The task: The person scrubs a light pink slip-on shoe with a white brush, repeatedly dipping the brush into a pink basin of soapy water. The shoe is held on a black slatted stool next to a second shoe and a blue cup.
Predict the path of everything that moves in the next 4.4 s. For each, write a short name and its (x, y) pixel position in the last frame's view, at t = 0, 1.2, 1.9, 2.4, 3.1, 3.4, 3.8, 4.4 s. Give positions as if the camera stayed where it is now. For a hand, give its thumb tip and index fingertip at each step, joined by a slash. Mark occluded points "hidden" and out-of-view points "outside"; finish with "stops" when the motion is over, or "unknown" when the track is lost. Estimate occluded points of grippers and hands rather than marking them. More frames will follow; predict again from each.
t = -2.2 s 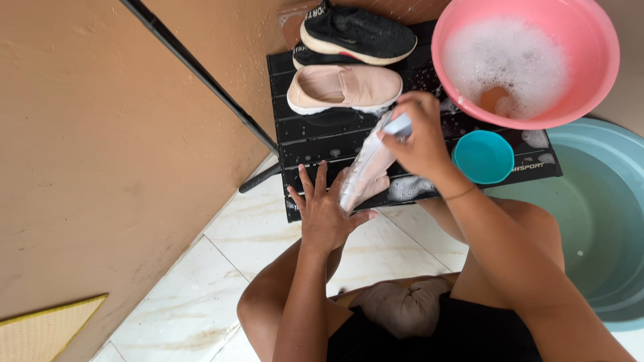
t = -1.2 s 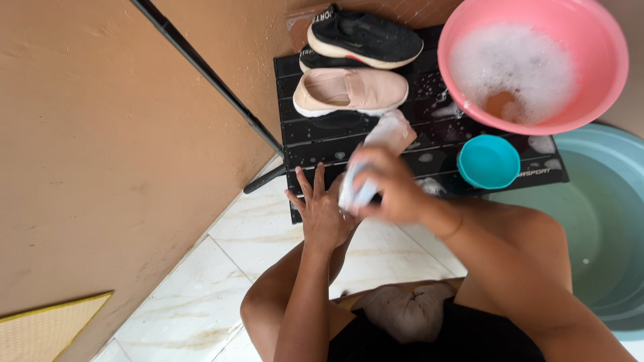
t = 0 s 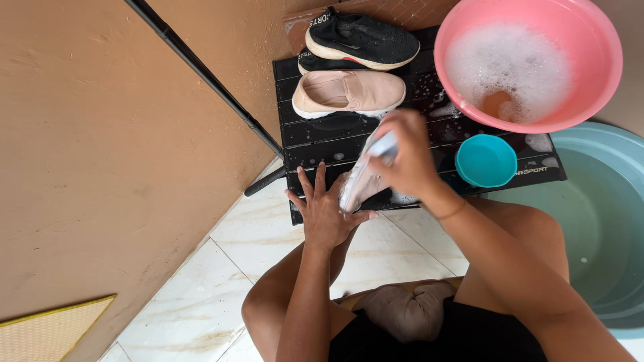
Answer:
white scrub brush with pale blue handle: (381, 147) (416, 111) (371, 174) (352, 199) (390, 149) (406, 131) stops
left hand: (377, 217)/(346, 177) (358, 221)/(343, 181) (351, 222)/(340, 189) (342, 221)/(339, 187) (352, 189)/(333, 171) (348, 190)/(331, 175) (342, 194)/(327, 179) (342, 194)/(326, 168)
right hand: (368, 156)/(376, 138) (404, 113)/(416, 100) (354, 180)/(367, 169) (336, 207)/(344, 194) (374, 159)/(382, 139) (392, 135)/(405, 121) stops

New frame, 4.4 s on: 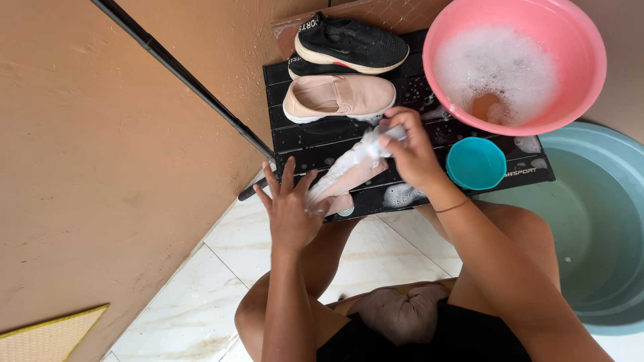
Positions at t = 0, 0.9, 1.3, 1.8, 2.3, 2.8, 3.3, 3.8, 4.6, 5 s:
light pink slip-on shoe: (349, 176) (358, 174) (362, 182) (365, 184) (366, 179) (363, 179) (366, 176) (370, 175) (370, 175) (364, 178)
white scrub brush with pale blue handle: (390, 136) (477, 82) (403, 163) (400, 170) (401, 168) (394, 170) (399, 158) (402, 135) (400, 133) (399, 166)
left hand: (333, 201)/(317, 175) (374, 188)/(348, 160) (386, 199)/(357, 171) (383, 196)/(373, 151) (380, 191)/(373, 148) (373, 189)/(372, 145) (378, 191)/(372, 148) (391, 186)/(370, 146) (385, 188)/(369, 146) (381, 191)/(371, 147)
right hand: (379, 137)/(391, 127) (463, 92)/(481, 72) (388, 188)/(409, 147) (386, 204)/(410, 155) (388, 202)/(403, 154) (383, 209)/(401, 159) (381, 186)/(401, 138) (394, 145)/(407, 112) (391, 146)/(404, 107) (387, 202)/(401, 146)

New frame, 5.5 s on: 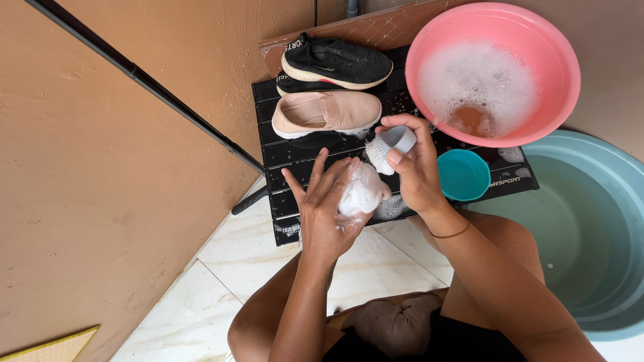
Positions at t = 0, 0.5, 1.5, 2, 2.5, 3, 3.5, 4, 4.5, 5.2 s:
light pink slip-on shoe: (360, 189) (356, 191) (348, 191) (347, 187) (345, 188) (344, 190) (361, 187) (351, 190) (350, 189) (341, 185)
white scrub brush with pale blue handle: (389, 147) (388, 155) (383, 166) (384, 165) (380, 173) (377, 176) (403, 139) (385, 156) (380, 161) (368, 201)
left hand: (376, 205)/(357, 164) (375, 202)/(355, 163) (368, 197)/(349, 161) (364, 199)/(345, 160) (363, 196)/(347, 161) (359, 196)/(350, 159) (372, 200)/(356, 166) (375, 196)/(348, 165) (372, 194)/(350, 164) (369, 194)/(352, 167)
right hand: (388, 152)/(392, 119) (382, 170)/(393, 126) (379, 193)/(385, 150) (376, 188)/(385, 143) (363, 204)/(383, 155) (361, 210)/(384, 163) (414, 140)/(413, 110) (370, 174)/(386, 131) (370, 181)/(385, 140) (349, 244)/(366, 197)

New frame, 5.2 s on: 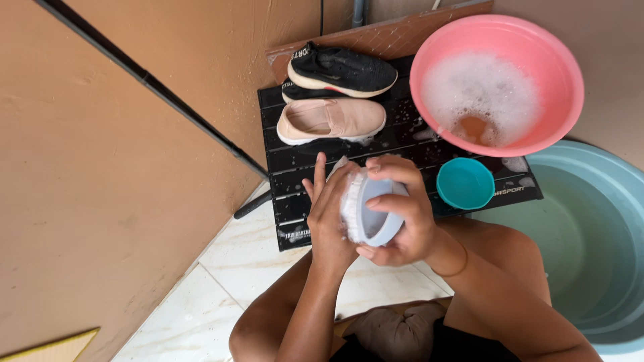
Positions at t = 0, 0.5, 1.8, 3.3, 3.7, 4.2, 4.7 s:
white scrub brush with pale blue handle: (372, 208) (377, 196) (364, 207) (388, 163) (371, 207) (378, 189) (382, 158)
left hand: (373, 200)/(357, 174) (363, 199)/(345, 170) (367, 201)/(344, 168) (368, 205)/(358, 175) (373, 210)/(356, 174) (374, 211)/(356, 173) (367, 208)/(345, 173)
right hand: (353, 251)/(370, 204) (360, 234)/(376, 184) (346, 254)/(364, 208) (378, 177)/(394, 143) (352, 245)/(376, 193) (358, 222)/(382, 173) (377, 162)/(384, 130)

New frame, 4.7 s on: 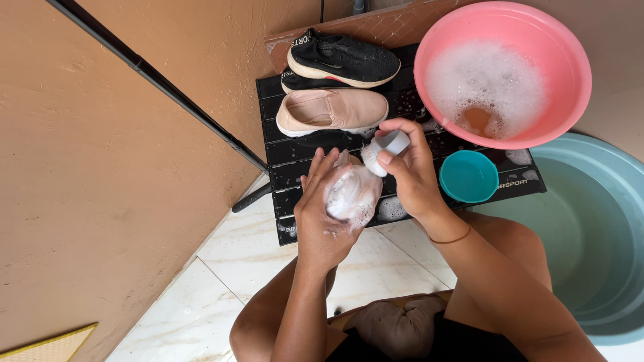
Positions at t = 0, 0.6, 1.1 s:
light pink slip-on shoe: (353, 191) (342, 187) (346, 179)
white scrub brush with pale blue handle: (385, 151) (367, 201) (365, 217)
right hand: (380, 155)/(387, 122) (345, 246)/(364, 194) (342, 257)/(350, 219)

